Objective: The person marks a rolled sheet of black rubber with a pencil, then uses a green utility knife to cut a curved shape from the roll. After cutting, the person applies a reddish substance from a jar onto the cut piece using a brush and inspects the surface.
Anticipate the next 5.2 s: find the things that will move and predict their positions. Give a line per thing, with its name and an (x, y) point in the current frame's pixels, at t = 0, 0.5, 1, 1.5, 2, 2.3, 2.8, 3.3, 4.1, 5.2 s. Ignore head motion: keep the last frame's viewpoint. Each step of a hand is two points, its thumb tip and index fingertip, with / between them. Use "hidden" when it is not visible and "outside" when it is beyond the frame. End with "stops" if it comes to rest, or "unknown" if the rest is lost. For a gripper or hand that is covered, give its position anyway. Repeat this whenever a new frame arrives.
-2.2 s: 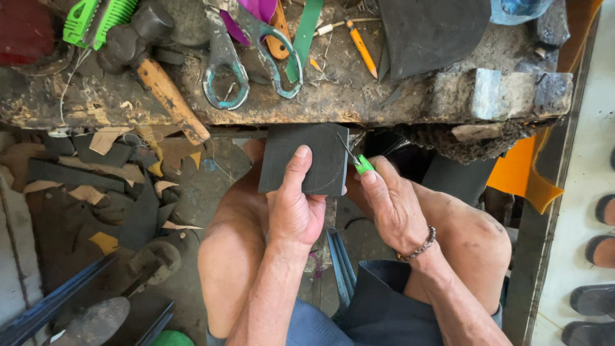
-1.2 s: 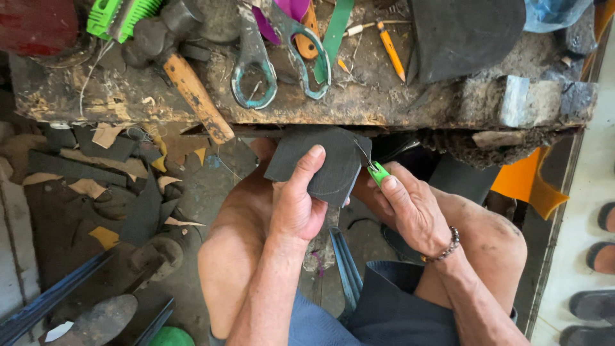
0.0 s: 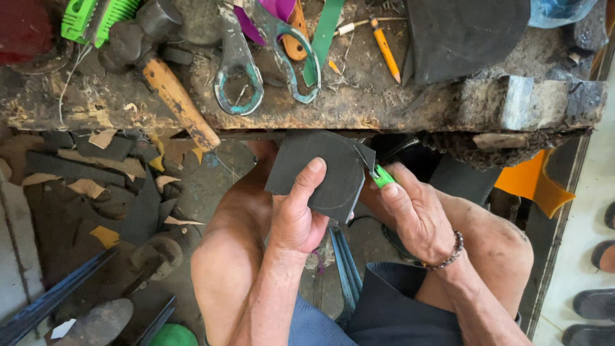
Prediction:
trimmed black rubber heel piece: (318, 175) (314, 177) (315, 187) (304, 180) (325, 174) (326, 173) (326, 171) (325, 185) (344, 175) (328, 180)
green utility knife: (381, 177) (361, 152) (391, 165) (406, 159) (378, 200) (379, 197) (372, 188) (373, 194) (393, 179) (395, 180)
left hand: (322, 164)/(311, 147) (316, 158)/(317, 151) (311, 214)/(332, 201) (319, 186)/(343, 205) (322, 175)/(354, 190) (333, 174)/(359, 187) (337, 173)/(361, 184) (336, 187)/(364, 198) (358, 183)/(382, 187) (339, 184)/(361, 203)
right hand: (387, 183)/(370, 185) (364, 156)/(354, 175) (355, 191)/(363, 164) (397, 151)/(367, 145) (377, 206)/(371, 187) (375, 203)/(372, 184) (371, 194)/(366, 178) (373, 197)/(367, 183) (391, 183)/(379, 171) (402, 184)/(384, 182)

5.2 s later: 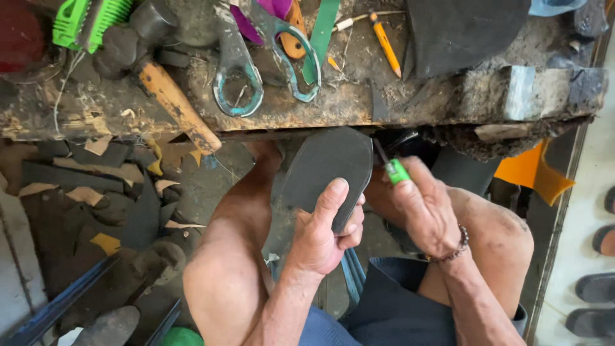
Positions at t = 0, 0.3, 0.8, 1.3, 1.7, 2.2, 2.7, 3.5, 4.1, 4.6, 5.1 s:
trimmed black rubber heel piece: (329, 176) (326, 175) (318, 170) (306, 199) (282, 177) (288, 175) (281, 177) (251, 154) (279, 271) (328, 264) (321, 286)
green utility knife: (396, 173) (388, 173) (367, 138) (554, 78) outside (588, 1) (605, 21) stops
smooth black rubber heel piece: (466, 34) (466, 34) (466, 34) (466, 34) (466, 34) (463, 19) (462, 55) (423, 88) (404, 169) (336, 152) (353, 104)
left hand: (340, 179)/(362, 198) (339, 179)/(360, 197) (330, 179)/(345, 200) (322, 220)/(312, 220) (301, 212)/(266, 173) (282, 195)/(273, 160) (228, 185)/(236, 151) (208, 201)/(188, 193) (261, 192)/(334, 195) (315, 193)/(318, 213) (325, 226)/(340, 201)
right hand: (403, 177)/(385, 175) (392, 180)/(377, 177) (375, 157)/(369, 170) (527, 93)/(538, 76) outside (454, 48)/outside (516, 18)/outside (480, 47)/(453, 35) (418, 104)/(400, 89) (372, 176)/(350, 131) (388, 132)/(378, 104)

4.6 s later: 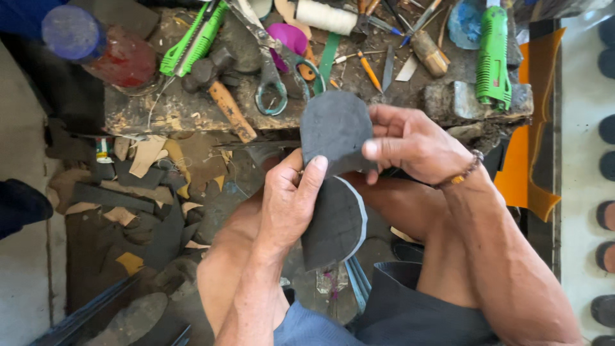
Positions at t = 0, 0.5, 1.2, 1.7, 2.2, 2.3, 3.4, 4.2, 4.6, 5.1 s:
trimmed black rubber heel piece: (333, 223) (327, 232) (272, 179) (270, 171) (267, 171) (268, 172) (275, 37) (277, 47) stops
smooth black rubber heel piece: (336, 132) (348, 106) (408, 55) stops
worn gray rubber heel piece: outside outside outside outside (348, 101) (348, 100) (389, 26) (82, 202) (104, 188) (126, 189)
blue jar lid: (71, 33) (71, 33) (71, 33) (71, 33) (71, 33) (71, 33) (71, 33) (71, 33) (81, 30) (91, 44)
left hand: (323, 159)/(325, 177) (329, 170)/(340, 164) (217, 154)/(303, 118) (215, 151)/(280, 122) (214, 161)/(263, 124) (216, 161)/(265, 125) (263, 36)/(230, 2) (27, 235)/(99, 170) (75, 214)/(107, 177) (84, 206)/(125, 157)
right hand: (361, 146)/(346, 123) (372, 121)/(364, 106) outside outside (375, 116)/(369, 90) (373, 113)/(370, 89) (416, 59)/(426, 46) (58, 77)/(71, 4) (89, 74)/(106, 31) (108, 56)/(84, 37)

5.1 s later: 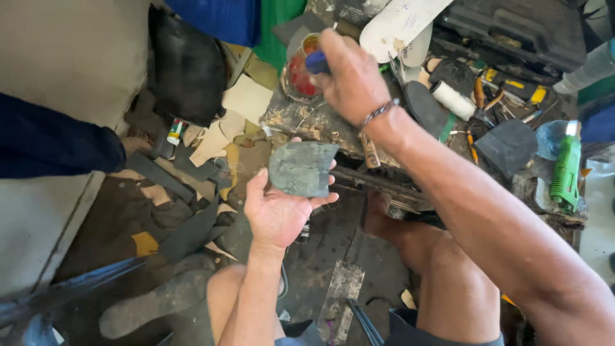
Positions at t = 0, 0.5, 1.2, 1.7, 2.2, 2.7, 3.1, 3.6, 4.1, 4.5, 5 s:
worn gray rubber heel piece: (302, 168) (289, 158) (296, 156) (300, 156) (299, 156) (296, 159) (297, 163) (299, 167) (303, 166) stops
blue jar lid: (318, 62) (321, 93) (306, 102) stops
left hand: (264, 170)/(302, 144) (257, 169)/(293, 142) (271, 170)/(294, 148) (280, 172)/(288, 132) (270, 170)/(293, 132) (257, 166)/(299, 135) (259, 165)/(302, 135) (262, 168)/(306, 138) (266, 167)/(306, 142) stops
right hand: (321, 73)/(323, 58) (324, 103)/(327, 92) (347, 65)/(314, 47) (347, 67)/(313, 63) (369, 38)/(352, 31) (358, 177)/(331, 144) (354, 180)/(322, 143) (365, 175)/(333, 135) (360, 191)/(323, 161) (371, 207)/(339, 181) (361, 181)/(330, 141)

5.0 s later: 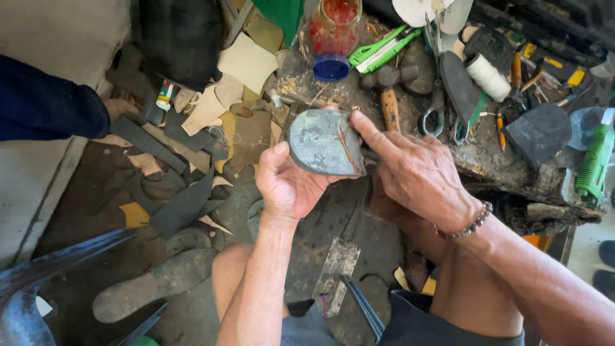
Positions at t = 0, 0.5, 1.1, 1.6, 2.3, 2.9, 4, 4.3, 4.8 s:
worn gray rubber heel piece: (326, 142) (336, 142) (336, 146) (341, 140) (342, 140) (338, 139) (327, 134) (327, 136) (332, 138)
left hand: (286, 144)/(328, 115) (310, 160)/(326, 110) (314, 165)/(326, 112) (323, 167)/(324, 114) (322, 166)/(324, 111) (308, 157)/(323, 119) (296, 151)/(317, 112) (305, 155)/(317, 126) (309, 158)/(318, 126)
right hand: (387, 163)/(357, 116) (376, 201)/(372, 147) (383, 192)/(368, 134) (361, 221)/(341, 162) (384, 207)/(342, 151) (349, 42)/(335, 15) (367, 186)/(340, 99) (352, 194)/(339, 104) (347, 205)/(326, 114)

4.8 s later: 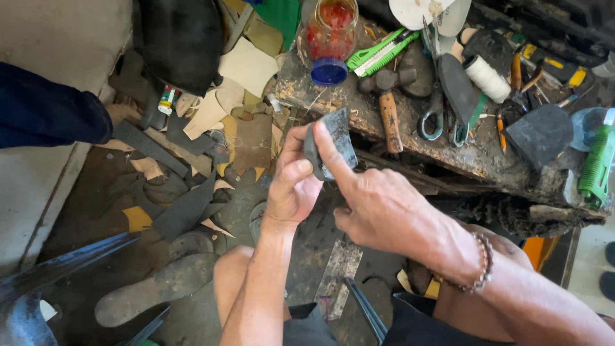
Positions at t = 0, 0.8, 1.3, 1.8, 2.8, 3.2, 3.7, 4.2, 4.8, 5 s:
trimmed black rubber heel piece: (458, 87) (458, 87) (458, 87) (458, 87) (458, 87) (458, 87) (458, 87) (458, 87) (461, 86) (497, 95)
worn gray rubber heel piece: (331, 144) (328, 141) (330, 144) (329, 143) (329, 151) (307, 134) (411, 78) (443, 74) stops
left hand: (308, 164)/(316, 133) (303, 160)/(311, 132) (306, 163)/(315, 137) (301, 162)/(309, 131) (290, 161)/(317, 131) (269, 152)/(297, 111) (375, 85)/(387, 63) (418, 122)/(411, 94) (455, 121)/(476, 111) (520, 108)/(533, 102)
right hand: (347, 210)/(325, 121) (356, 224)/(329, 158) (364, 190)/(343, 107) (360, 236)/(334, 167) (377, 187)/(365, 112) (399, 192)/(391, 133) (371, 236)/(353, 195) (357, 241)/(353, 223) (340, 230)/(341, 230) (333, 230)/(333, 224)

